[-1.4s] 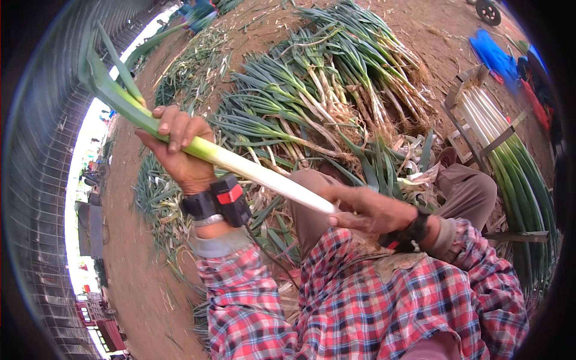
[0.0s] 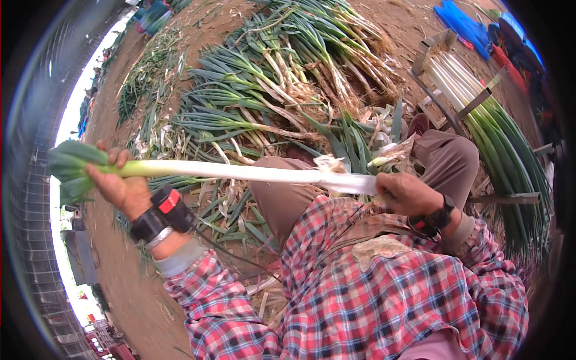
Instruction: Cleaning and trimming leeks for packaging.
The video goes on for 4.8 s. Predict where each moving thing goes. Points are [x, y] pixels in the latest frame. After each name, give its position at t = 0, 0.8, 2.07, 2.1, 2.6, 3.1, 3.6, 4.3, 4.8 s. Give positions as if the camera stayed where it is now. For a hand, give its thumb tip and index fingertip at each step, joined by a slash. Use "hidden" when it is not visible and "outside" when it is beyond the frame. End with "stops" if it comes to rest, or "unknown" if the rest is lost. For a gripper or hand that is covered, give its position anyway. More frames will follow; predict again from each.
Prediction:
leek with white stalk and green leaves: [167, 168] [162, 181] [195, 189] [193, 190] [173, 204] [160, 182] [167, 190] [188, 186] [192, 192]
thin white strip of leek skin: [347, 183] hidden [313, 146] [317, 138] hidden hidden hidden hidden hidden
left hand: [82, 167]/[92, 146] [75, 188]/[98, 143] [92, 211]/[118, 130] [91, 216]/[114, 136] [81, 228]/[93, 165] [79, 191]/[98, 169] [85, 202]/[102, 183] [98, 187]/[114, 188] [92, 196]/[105, 175]
right hand: [389, 193]/[387, 187] [318, 206]/[322, 193] [317, 154]/[314, 155] [324, 145]/[318, 149] [344, 163]/[335, 153] [357, 177]/[363, 164] [374, 156]/[372, 148] [315, 172]/[318, 167] [318, 162]/[322, 157]

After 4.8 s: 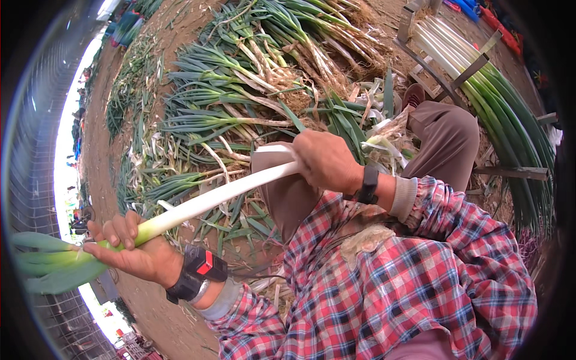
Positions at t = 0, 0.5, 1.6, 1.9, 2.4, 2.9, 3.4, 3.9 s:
leek with white stalk and green leaves: [171, 219] [164, 227] [219, 122] [236, 141] [238, 147] [227, 152] [251, 139] [316, 108]
single long green leek leaf: hidden hidden hidden hidden hidden hidden [400, 29] [440, 127]
left hand: [84, 244]/[92, 219] [97, 240]/[101, 218] [176, 85]/[184, 61] [210, 101]/[213, 81] [208, 104]/[222, 89] [177, 108]/[189, 84] [188, 85]/[236, 69] [262, 25]/[322, 12]
right hand: [302, 155]/[305, 149] [316, 162]/[322, 162] [315, 157]/[297, 147] [156, 19]/[179, 13] [152, 39]/[142, 4] [246, 42]/[258, 39] [259, 46]/[308, 36] outside

